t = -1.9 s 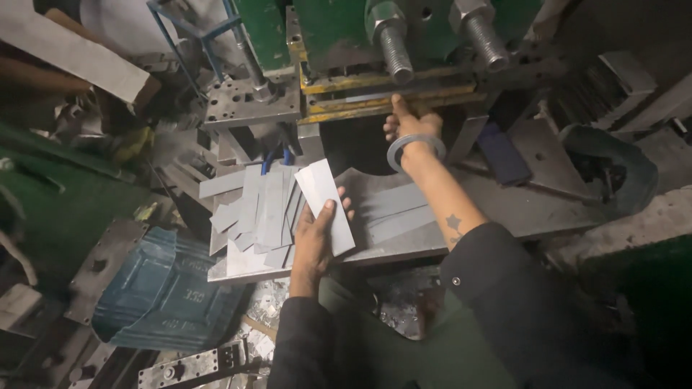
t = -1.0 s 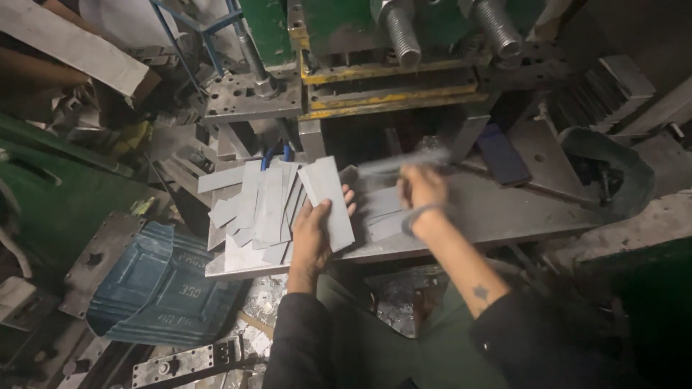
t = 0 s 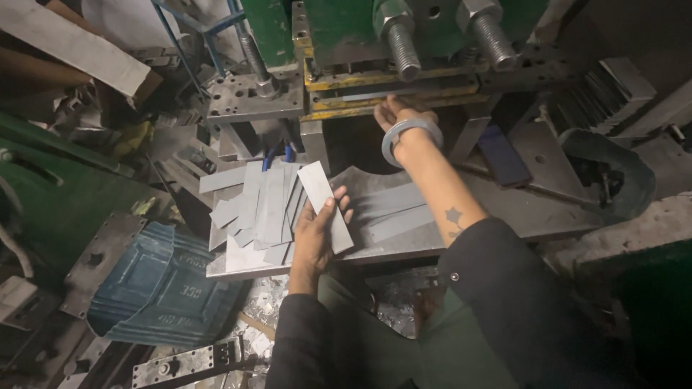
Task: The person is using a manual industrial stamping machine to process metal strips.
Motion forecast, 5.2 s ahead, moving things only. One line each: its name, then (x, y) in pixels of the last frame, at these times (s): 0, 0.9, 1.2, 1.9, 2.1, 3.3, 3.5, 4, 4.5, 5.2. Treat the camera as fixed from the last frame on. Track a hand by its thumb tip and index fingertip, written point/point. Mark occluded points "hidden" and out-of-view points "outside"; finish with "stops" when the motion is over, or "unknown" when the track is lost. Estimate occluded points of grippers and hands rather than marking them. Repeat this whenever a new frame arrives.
grey metal strip: (387, 94) (394, 105) (396, 108) hidden hidden hidden hidden hidden hidden hidden
grey metal strip: hidden hidden (335, 200) (371, 161) (400, 105) (393, 99) (393, 97) (391, 92) hidden hidden
grey metal strip: hidden hidden hidden hidden hidden hidden hidden hidden (342, 200) (391, 101)
right hand: (391, 96)/(397, 99) (405, 104)/(405, 102) (407, 113)/(408, 115) (377, 164)/(379, 161) (411, 113)/(417, 114) (405, 93)/(410, 127) (405, 104)/(410, 127) (411, 103)/(414, 100) (387, 192)/(389, 203) (405, 107)/(412, 104)

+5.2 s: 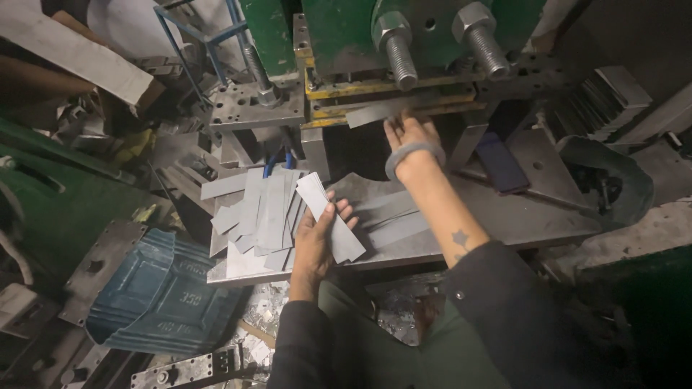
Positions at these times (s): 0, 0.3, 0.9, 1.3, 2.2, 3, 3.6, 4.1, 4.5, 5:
grey metal strip: hidden hidden hidden hidden (351, 206) (383, 102) (395, 133) (405, 158) (408, 201) hidden
grey metal strip: hidden hidden hidden hidden hidden hidden hidden hidden (346, 225) (391, 106)
right hand: (404, 114)/(411, 112) (388, 108)/(396, 108) (398, 104)/(405, 109) (403, 118)/(408, 110) (365, 206)/(364, 205) (388, 105)/(393, 106) (409, 116)/(406, 112) (411, 165)/(414, 167) (361, 220)/(361, 220) (400, 114)/(405, 111)

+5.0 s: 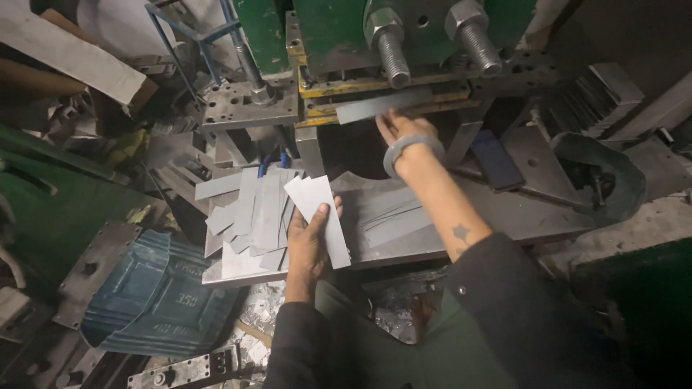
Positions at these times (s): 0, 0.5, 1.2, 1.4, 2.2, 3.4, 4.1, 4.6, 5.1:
grey metal strip: hidden hidden hidden hidden hidden (362, 167) (386, 101) (386, 105) (387, 108)
left hand: (325, 206)/(321, 192) (324, 206)/(320, 192) (323, 205)/(319, 192) (323, 204)/(319, 191) (322, 204)/(319, 191) (311, 200)/(323, 192) (312, 202)/(321, 190) (312, 214)/(322, 196) (318, 207)/(320, 192)
right hand: (393, 112)/(398, 109) (395, 101)/(399, 105) (394, 98)/(400, 103) (394, 100)/(399, 102) (393, 100)/(399, 104) (371, 171)/(375, 169) (393, 103)/(400, 104) (396, 104)/(403, 106) (402, 114)/(400, 115)

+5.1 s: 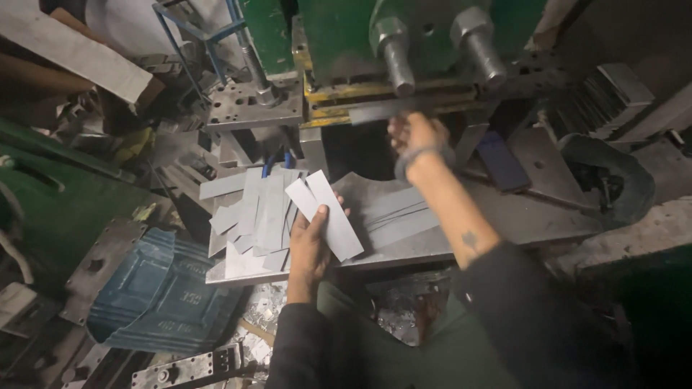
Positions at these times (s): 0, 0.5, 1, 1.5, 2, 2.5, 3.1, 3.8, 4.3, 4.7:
grey metal strip: (395, 109) (407, 200) hidden hidden hidden hidden hidden hidden hidden hidden
grey metal strip: (335, 213) (345, 221) (394, 105) (395, 104) (395, 102) (396, 101) (410, 192) hidden hidden hidden
grey metal strip: hidden hidden hidden hidden hidden hidden hidden (390, 138) (391, 103) (394, 103)
right hand: (410, 115)/(407, 116) (359, 217)/(359, 218) (403, 111)/(409, 113) (399, 107)/(402, 106) (406, 112)/(407, 110) (409, 124)/(409, 127) (415, 199)/(414, 206) (389, 149)/(396, 144) (396, 106)/(399, 109) (399, 103)/(404, 110)

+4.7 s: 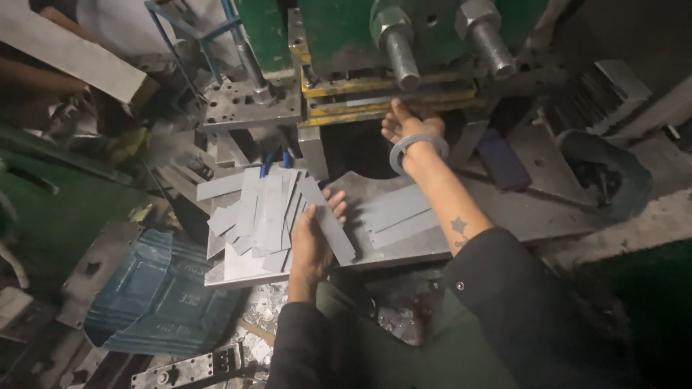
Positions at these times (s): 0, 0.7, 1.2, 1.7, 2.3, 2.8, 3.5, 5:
grey metal strip: (389, 100) (400, 153) (408, 189) hidden hidden hidden hidden hidden
grey metal strip: hidden hidden (340, 211) (373, 173) (386, 101) (394, 134) (404, 182) hidden
grey metal strip: hidden hidden hidden (331, 216) (331, 215) (329, 214) (330, 216) (391, 100)
right hand: (394, 100)/(399, 107) (399, 102)/(398, 104) (412, 195)/(411, 200) (369, 176)/(371, 174) (392, 101)/(393, 107) (399, 101)/(401, 106) (409, 184)/(407, 192) (399, 100)/(402, 107)

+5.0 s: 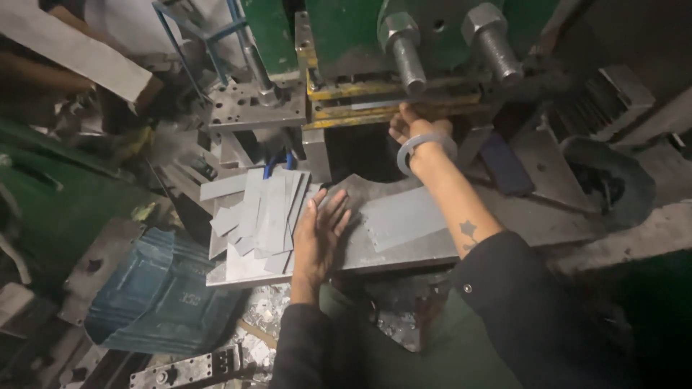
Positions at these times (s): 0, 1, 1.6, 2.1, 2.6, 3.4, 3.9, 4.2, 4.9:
grey metal strip: (395, 104) (410, 223) hidden hidden hidden hidden hidden hidden hidden
stack of grey metal strips: hidden hidden (323, 221) (324, 219) (345, 229) (319, 222) (327, 222) (326, 221) (332, 226)
grey metal strip: hidden hidden hidden hidden hidden (398, 123) (353, 212) (350, 225) hidden
left hand: (308, 202)/(326, 190) (308, 202)/(326, 190) (329, 225)/(303, 221) (333, 247)/(312, 226) (338, 231)/(351, 222) (328, 221)/(324, 204) (321, 215)/(327, 207) (339, 222)/(331, 208) (323, 218)/(330, 206)
right hand: (402, 104)/(405, 110) (419, 220)/(417, 225) (407, 220)/(411, 225) (405, 220)/(410, 224) (405, 219)/(409, 226) (409, 129)/(411, 128) (362, 204)/(357, 203) (357, 217)/(360, 212) (354, 214)/(352, 207)

